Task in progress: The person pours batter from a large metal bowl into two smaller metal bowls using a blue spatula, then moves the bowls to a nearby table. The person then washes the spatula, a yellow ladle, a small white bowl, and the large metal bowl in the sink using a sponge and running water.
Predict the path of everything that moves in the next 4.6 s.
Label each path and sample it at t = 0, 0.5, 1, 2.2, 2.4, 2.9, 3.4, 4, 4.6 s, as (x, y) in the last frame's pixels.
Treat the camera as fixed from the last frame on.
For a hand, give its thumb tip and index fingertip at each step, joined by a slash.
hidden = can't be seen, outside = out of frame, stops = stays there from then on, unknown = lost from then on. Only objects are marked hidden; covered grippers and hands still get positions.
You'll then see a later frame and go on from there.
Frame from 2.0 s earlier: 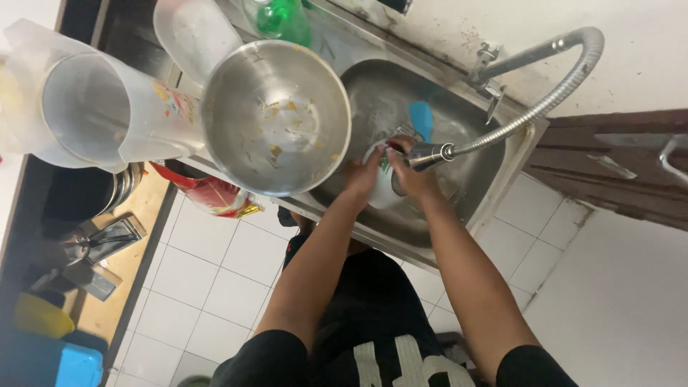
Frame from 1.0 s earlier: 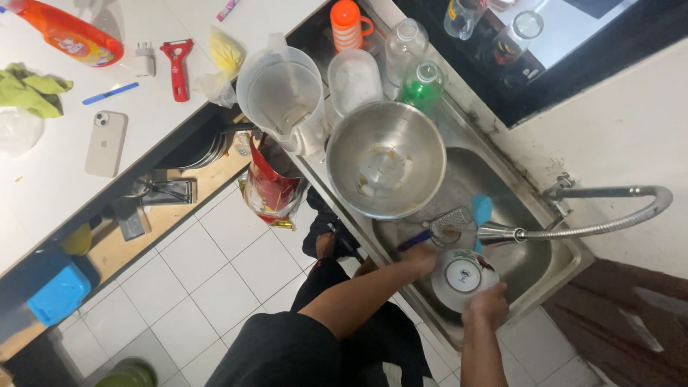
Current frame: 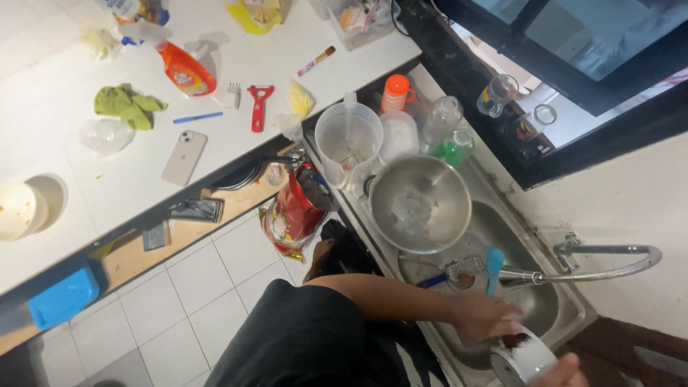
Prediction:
small white bowl: (458, 200) (446, 119) (389, 85) (372, 75) stops
large metal bowl: (419, 204) (419, 204) (419, 204) (419, 202) (420, 215) (457, 265) (454, 267) (448, 271) (446, 269)
brownish sponge: hidden hidden hidden (477, 334) (477, 334) (477, 334) (481, 321) (440, 271) (416, 289)
left hand: (518, 324)/(515, 324) (334, 243)/(338, 241) (249, 232)/(254, 234) (302, 212)/(307, 209) (332, 230)/(335, 228) (438, 268)/(423, 252) (429, 282)/(422, 256) (422, 285)/(416, 257) (418, 281)/(411, 255)

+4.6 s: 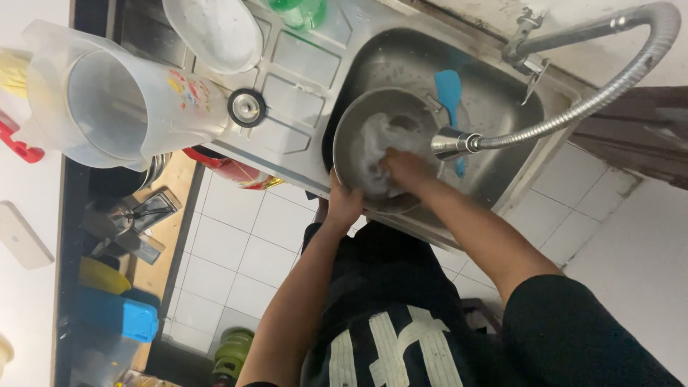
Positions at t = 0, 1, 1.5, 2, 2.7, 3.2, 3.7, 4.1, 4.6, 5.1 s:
large metal bowl: (387, 151) (390, 153) (410, 151) (395, 157) (399, 156) (404, 155) (398, 148) (388, 152) (400, 147) (392, 154)
brownish sponge: (384, 168) (415, 141) (388, 193) (390, 114) (379, 131) (372, 143) (376, 194) (396, 122) (362, 181) (407, 111)
left hand: (359, 189)/(340, 158) (358, 197)/(334, 153) (378, 191)/(352, 151) (372, 195)/(348, 145) (376, 196)/(350, 146) (391, 205)/(356, 143) (366, 189)/(343, 140) (359, 188)/(340, 142) (372, 197)/(347, 147) (370, 195)/(343, 143)
right hand: (388, 174)/(384, 170) (427, 133)/(424, 137) (384, 194)/(382, 188) (379, 118)/(390, 119) (411, 141)/(419, 142) (366, 149)/(365, 132) (381, 187)/(372, 178) (391, 126)/(393, 122) (365, 183)/(356, 171) (408, 126)/(407, 115)

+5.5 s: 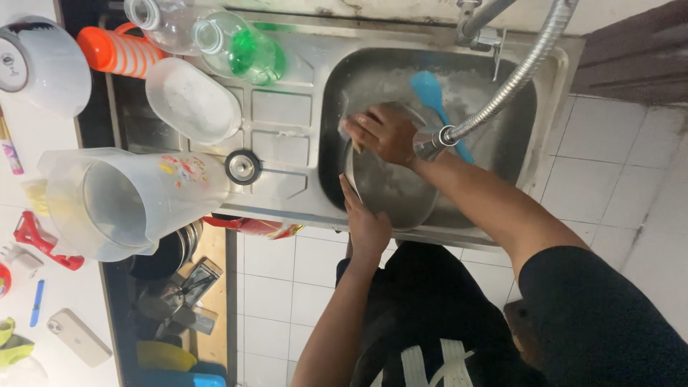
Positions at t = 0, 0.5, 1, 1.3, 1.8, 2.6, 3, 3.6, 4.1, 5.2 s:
large metal bowl: (392, 169) (394, 169) (402, 172) (405, 172) (403, 172) (405, 172) (396, 170) (395, 166) (435, 180) (421, 158)
brownish sponge: (354, 137) (417, 157) (425, 204) (444, 177) (441, 150) (447, 192) (428, 193) (470, 181) (494, 178) (444, 158)
left hand: (377, 218)/(339, 174) (379, 222)/(337, 182) (397, 227)/(353, 198) (366, 202)/(350, 202) (344, 168)/(337, 174) (353, 200)/(359, 202) (370, 215)/(358, 213) (397, 212)/(386, 214) (402, 182)/(396, 196) (380, 162)/(383, 160)
right hand: (356, 133)/(352, 125) (422, 151)/(431, 143) (439, 190)/(443, 193) (451, 159)/(457, 154) (438, 133)/(440, 126) (465, 175)/(465, 179) (454, 183)/(455, 183) (484, 168)/(491, 159) (514, 169)/(513, 169) (421, 191)/(422, 159)

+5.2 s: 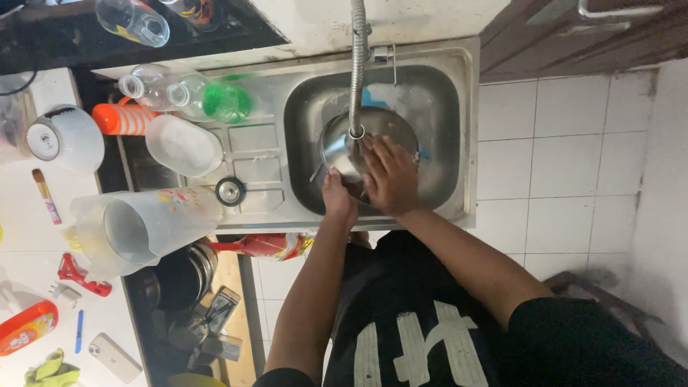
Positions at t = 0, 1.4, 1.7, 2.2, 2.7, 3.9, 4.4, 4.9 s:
large metal bowl: (369, 154) (353, 161) (355, 160) (352, 158) (345, 157) (355, 160) (359, 159) (370, 148)
brownish sponge: (376, 148) (368, 120) (405, 148) (339, 157) (385, 146) (403, 147) (423, 146) hidden
left hand: (333, 163)/(340, 162) (325, 180)/(319, 178) (316, 176)/(318, 179) (312, 177)/(321, 184) (318, 179)/(317, 184) (308, 172)/(324, 176) (310, 164)/(327, 170) (321, 150)/(327, 157)
right hand: (363, 179)/(360, 153) (368, 126)/(372, 117) (408, 146)/(412, 145) (334, 175)/(333, 153) (378, 136)/(382, 129) (399, 128)/(398, 135) (420, 153)/(428, 139) (414, 122)/(417, 138)

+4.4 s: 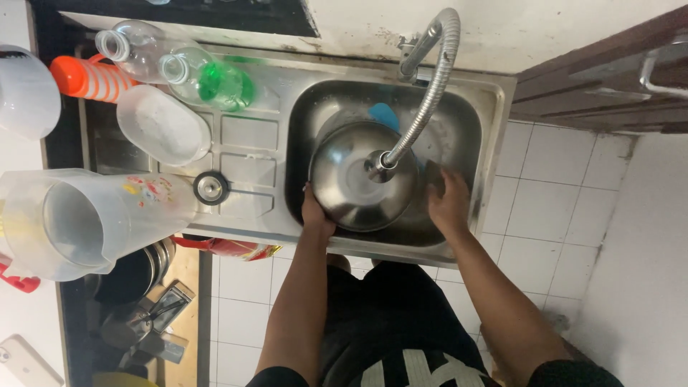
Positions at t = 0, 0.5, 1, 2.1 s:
large metal bowl: (362, 176) (378, 168) (392, 169) (426, 180)
left hand: (309, 172)/(324, 181) (327, 161)/(328, 167) (340, 171)/(335, 175) (372, 177)/(384, 186)
right hand: (431, 183)/(439, 170) (433, 151)/(428, 166) (447, 163)/(436, 173) (436, 195)/(444, 197)

